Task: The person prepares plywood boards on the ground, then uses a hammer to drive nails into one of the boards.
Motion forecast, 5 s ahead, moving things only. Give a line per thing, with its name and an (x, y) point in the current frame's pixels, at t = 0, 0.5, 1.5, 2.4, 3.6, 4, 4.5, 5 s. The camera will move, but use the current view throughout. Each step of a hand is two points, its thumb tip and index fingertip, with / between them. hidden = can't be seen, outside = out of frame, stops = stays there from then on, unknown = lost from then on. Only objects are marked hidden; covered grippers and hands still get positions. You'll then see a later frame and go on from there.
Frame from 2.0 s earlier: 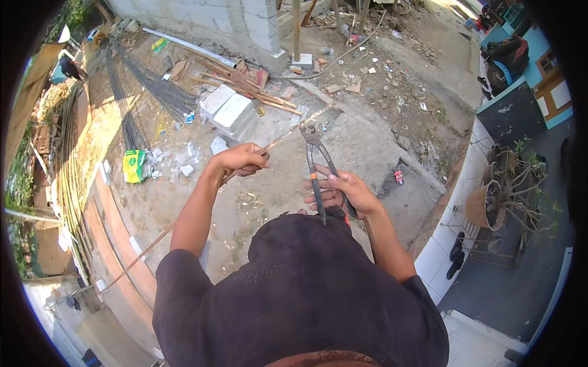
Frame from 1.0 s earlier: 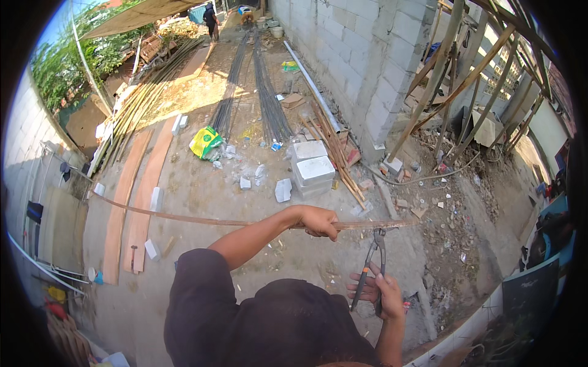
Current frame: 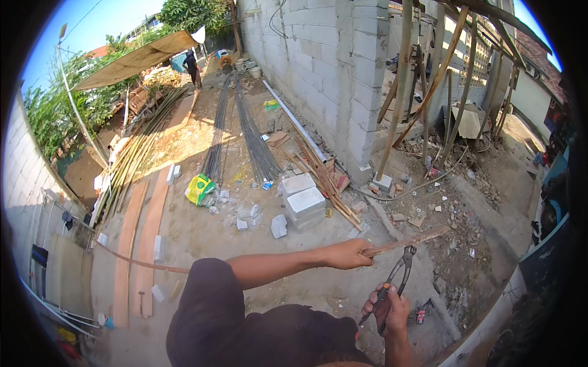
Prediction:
metal pincers: (396, 275) (434, 306) outside outside outside hidden hidden hidden
long reddish-brown wooden strip: (179, 270) (192, 269) (289, 284) (239, 272) (200, 328) (207, 333) (290, 344) (229, 316)
left hand: (371, 263)/(363, 261) (395, 256)/(393, 249) (343, 288)/(339, 280) (305, 275)/(302, 268) (278, 344)/(277, 337) (263, 359)/(267, 346) (277, 357)/(288, 342) (229, 285)/(231, 274)
right hand: (392, 287)/(378, 290) (425, 309)/(418, 301) outside outside outside outside (256, 335)/(261, 326) (290, 325)/(293, 320)

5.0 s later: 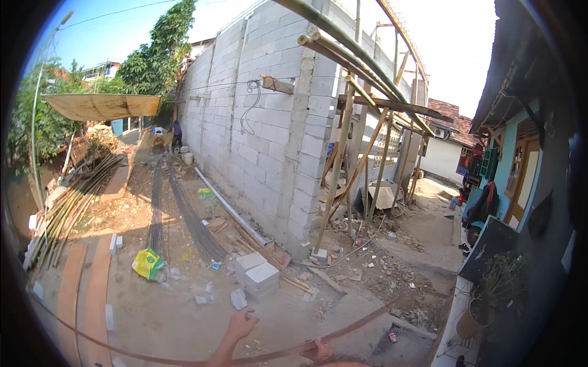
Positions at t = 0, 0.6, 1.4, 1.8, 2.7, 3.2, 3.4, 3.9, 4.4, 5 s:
long reddish-brown wooden strip: (253, 359) (185, 351) (183, 337) (184, 322) (153, 310) (121, 282) (108, 268) (94, 257) (88, 270) (87, 262)
left hand: (260, 319)/(253, 313) (136, 366)/outside (160, 331)/(169, 333) (210, 307)/(218, 308) (107, 289)/(111, 296) (86, 255)/(88, 258) (78, 240)/(84, 242) (64, 237)/(69, 237) (72, 241)/(75, 241) (65, 250)/(70, 256)
right hand: (316, 339)/(312, 341) (374, 290)/(363, 290) (340, 268)/(355, 261) (188, 303)/(185, 292) (164, 272)/(176, 272) (146, 252)/(153, 252) (144, 245)/(149, 244) (121, 223)/(120, 218) (97, 224)/(100, 224) (82, 215)/(82, 213)

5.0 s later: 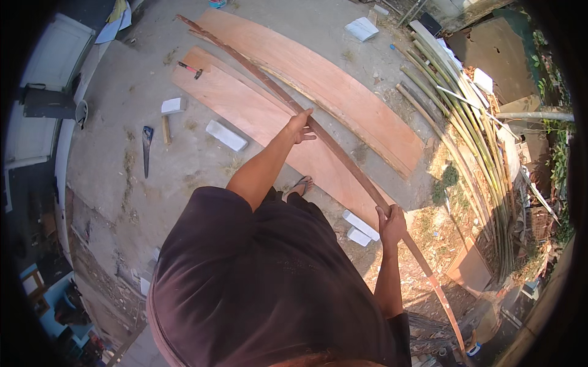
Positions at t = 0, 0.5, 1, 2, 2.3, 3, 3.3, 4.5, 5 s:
long reddish-brown wooden strip: (340, 153) (282, 23) stops
long plywood board: (329, 83) (329, 83) (329, 83) (329, 83) (329, 83) (329, 83) (329, 83) (277, 68) (285, 60)
left hand: (312, 108)/(310, 116) (229, 182)/(220, 180) (236, 205)/(233, 206) (205, 96)/(208, 102) (207, 59)/(204, 67) (226, 45)/(223, 40) (235, 33)/(233, 24) (251, 12)/(250, 10) (255, 28)/(254, 24)
right hand: (378, 207)/(390, 208) (359, 144)/(365, 140) (343, 184)/(343, 186) (328, 35)/(335, 35) (316, 15)/(322, 18) (285, 43)/(294, 46) (296, 52)/(305, 50) (299, 44)/(304, 49) (298, 56)/(311, 53)

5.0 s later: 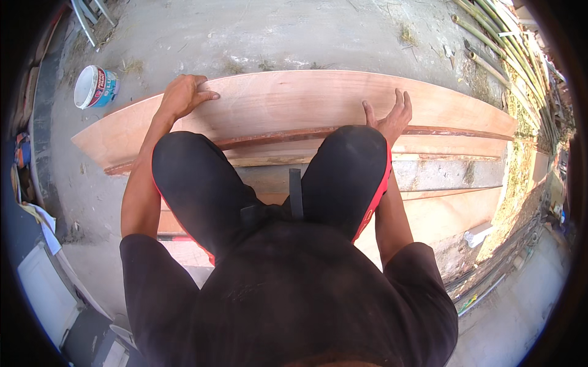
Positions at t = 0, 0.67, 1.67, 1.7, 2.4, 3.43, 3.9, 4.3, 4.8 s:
long reddish-brown wooden strip: (326, 132) (326, 132) hidden hidden (374, 148) (342, 152) (371, 147) (404, 153) (402, 155)
long plywood board: (308, 103) (338, 135) (360, 154) (360, 154) (323, 112) (293, 112) (315, 111) (364, 114) (356, 103)
left hand: (216, 96)/(202, 88) (207, 153)/(215, 141) (199, 194)/(234, 157) (200, 194)/(234, 158) (216, 98)/(206, 95) (225, 92)/(208, 80) (222, 92)/(207, 83) (219, 89)/(203, 85) (230, 83)/(222, 61)
right hand: (362, 105)/(395, 90) (430, 123)/(427, 133) (431, 158)/(427, 150) (433, 158)/(428, 151) (361, 154)/(366, 145) (359, 159)/(368, 139) (323, 125)/(349, 100) (350, 151)/(370, 134) (362, 150)/(366, 143)

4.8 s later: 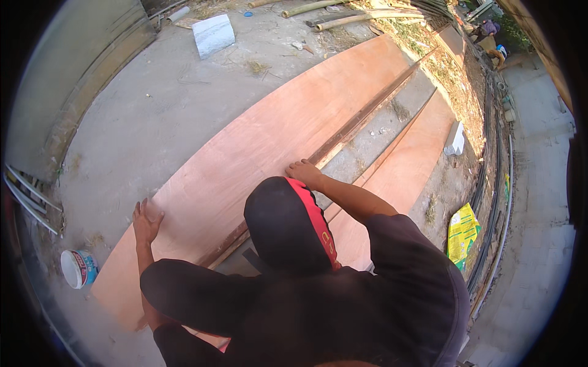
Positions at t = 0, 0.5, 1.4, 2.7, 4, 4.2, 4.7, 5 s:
long reddish-brown wooden strip: (318, 157) (226, 208) (175, 177) (177, 162) (224, 126) (221, 128) (231, 123) (228, 123)
long plywood board: (253, 156) (198, 213) (198, 213) (198, 213) (198, 213) (198, 213) (198, 213) (237, 175)
left hand: (162, 215)/(146, 203) (177, 262)/(163, 255) (155, 215)/(142, 213) (157, 210)/(143, 214) (150, 210)/(138, 204) (150, 213)/(140, 210) (142, 213)/(133, 213) (145, 212)/(139, 215)
right hand: (291, 182)/(290, 174) (292, 155)/(286, 147) (213, 146)/(213, 134) (194, 155)/(194, 147) (214, 151)/(233, 147) (210, 146)/(233, 145) (213, 145)/(236, 144) (212, 142)/(234, 140)

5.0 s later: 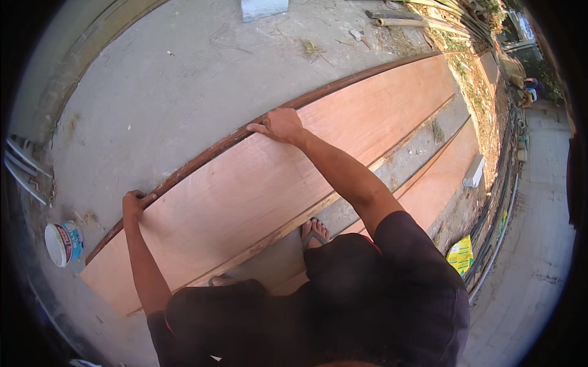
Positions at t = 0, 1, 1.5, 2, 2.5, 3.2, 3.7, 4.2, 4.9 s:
long plywood board: (271, 174) (214, 207) (215, 209) (239, 200) (225, 206) (201, 211) stops
left hand: (150, 194)/(141, 195) (151, 200)/(144, 199) (149, 206)/(139, 208) (148, 205)/(140, 206) (147, 202)/(141, 205) (200, 314)/(189, 324) (117, 263)/(111, 276) (124, 259)/(118, 273) (133, 259)/(131, 273)
right hand: (249, 130)/(273, 131) (261, 112)/(280, 113) (246, 136)/(245, 121) (246, 140)/(251, 131) (244, 130)/(249, 117) (301, 166)/(298, 147) (168, 175)/(152, 156) (164, 229)/(143, 207) (47, 221)/(49, 211)

